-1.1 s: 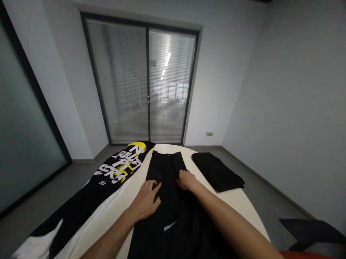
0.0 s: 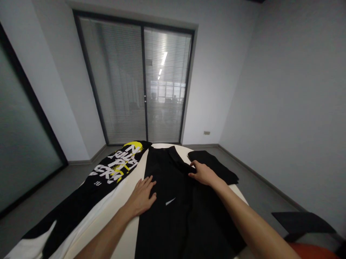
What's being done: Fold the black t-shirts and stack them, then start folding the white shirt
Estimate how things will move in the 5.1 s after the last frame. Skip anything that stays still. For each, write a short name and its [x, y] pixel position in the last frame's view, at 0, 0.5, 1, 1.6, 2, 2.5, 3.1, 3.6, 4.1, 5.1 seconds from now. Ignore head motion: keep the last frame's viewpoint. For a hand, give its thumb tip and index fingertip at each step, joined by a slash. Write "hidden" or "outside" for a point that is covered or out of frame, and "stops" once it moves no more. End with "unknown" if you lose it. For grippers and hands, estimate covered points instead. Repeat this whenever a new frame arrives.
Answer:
black t-shirt with small logo: [176, 194] [175, 194] [175, 192] [175, 191] [175, 191] [172, 190] [170, 189] [168, 192] stops
left hand: [154, 193]/[156, 183] [156, 190]/[155, 180] [158, 193]/[156, 182] [170, 231]/[180, 207] [168, 243]/[184, 212] unknown
right hand: [190, 175]/[192, 166] [201, 188]/[199, 179] [199, 177]/[199, 176] [199, 194]/[200, 188] [198, 189]/[205, 189] [191, 185]/[189, 182] [188, 195]/[181, 180] [192, 203]/[185, 198] [185, 190]/[181, 190] [177, 190]/[176, 192]

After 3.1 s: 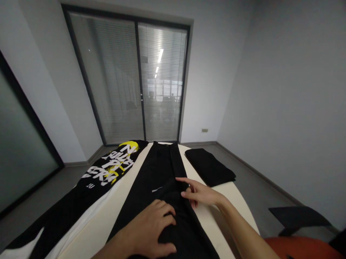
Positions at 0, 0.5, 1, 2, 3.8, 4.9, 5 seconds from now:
black t-shirt with small logo: [164, 190] [162, 192] [161, 192] [161, 193] [162, 202] [167, 201] [167, 201]
left hand: [174, 254]/[176, 228] outside outside/[191, 256] [166, 253]/[175, 255] unknown
right hand: [182, 195]/[177, 180] [188, 203]/[181, 198] [180, 190]/[176, 190] [173, 190]/[172, 192] [172, 210]/[167, 206] [178, 178]/[176, 177] [177, 176]/[175, 174]

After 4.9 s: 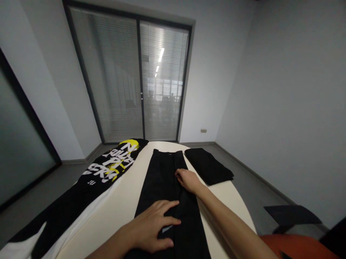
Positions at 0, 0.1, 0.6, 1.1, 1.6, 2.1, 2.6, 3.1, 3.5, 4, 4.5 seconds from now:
black t-shirt with small logo: [168, 198] [167, 198] [167, 198] [173, 202] [174, 203] [177, 204] [177, 203] [174, 201] [174, 201] [170, 201] [169, 200]
left hand: [168, 252]/[182, 224] [167, 252]/[182, 222] [168, 255]/[184, 225] [165, 216]/[172, 218] [167, 210]/[169, 214] [171, 210]/[174, 214] [168, 226]/[177, 208] [165, 220]/[174, 203] [164, 219]/[173, 204] [161, 204]/[165, 189] [160, 203]/[161, 182]
right hand: [178, 176]/[176, 175] [177, 174]/[175, 172] [170, 181]/[174, 169] unknown

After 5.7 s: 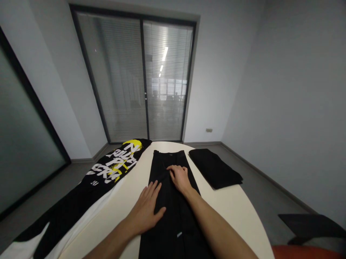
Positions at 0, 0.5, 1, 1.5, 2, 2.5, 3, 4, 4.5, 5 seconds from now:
left hand: [163, 207]/[161, 185] [162, 207]/[161, 185] [165, 210]/[167, 191] [166, 215]/[167, 192] [165, 211]/[164, 188] [163, 216]/[164, 192] [163, 215]/[163, 191] unknown
right hand: [171, 172]/[167, 170] [171, 174]/[167, 173] [172, 174]/[169, 173] [170, 177]/[170, 176] [168, 171]/[168, 172] [156, 156]/[157, 155] [156, 152]/[156, 155] [159, 158]/[163, 152] [164, 173]/[165, 169] [165, 174]/[165, 167]

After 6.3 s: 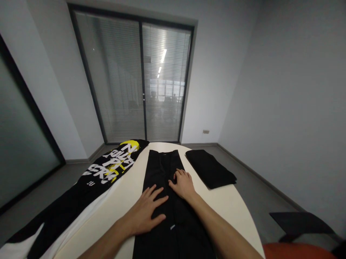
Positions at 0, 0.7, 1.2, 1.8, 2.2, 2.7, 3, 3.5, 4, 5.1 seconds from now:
black t-shirt with small logo: [171, 204] [171, 204] [169, 205] [167, 200] [166, 199] [166, 198] [166, 198] [167, 197] [166, 198] [165, 189]
left hand: [162, 218]/[169, 198] [161, 220]/[170, 201] [161, 220]/[168, 198] [160, 235]/[169, 237] [158, 248]/[169, 243] [161, 238]/[166, 240] [166, 249]/[173, 244] outside outside/[176, 235] [151, 195]/[153, 190]
right hand: [170, 181]/[174, 180] [169, 183]/[175, 183] [169, 183]/[170, 179] [168, 186]/[167, 177] [166, 191]/[166, 179] [172, 192]/[164, 187] [171, 192]/[165, 190] [170, 189]/[166, 182] [170, 196]/[164, 184] [170, 197]/[170, 196]

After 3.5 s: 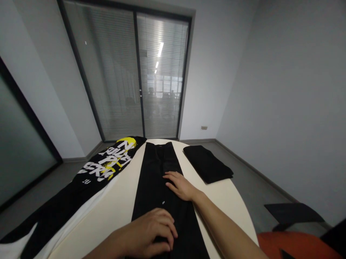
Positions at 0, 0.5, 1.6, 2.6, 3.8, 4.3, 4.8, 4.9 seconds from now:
black t-shirt with small logo: [163, 193] [163, 193] [162, 185] [160, 183] [161, 174] [161, 172] [163, 186] [163, 183]
left hand: [172, 254]/[176, 258] [160, 255]/[172, 230] [147, 191]/[149, 186] [147, 187]/[147, 189] [153, 192]/[155, 186] [146, 189]/[147, 174] [147, 219]/[153, 210] [149, 208]/[153, 199]
right hand: [167, 184]/[163, 178] [167, 191]/[160, 180] [166, 192]/[167, 191] [163, 246]/[159, 234] [182, 219]/[169, 180] [175, 185]/[171, 176] [188, 220]/[172, 206] [186, 212]/[173, 201]

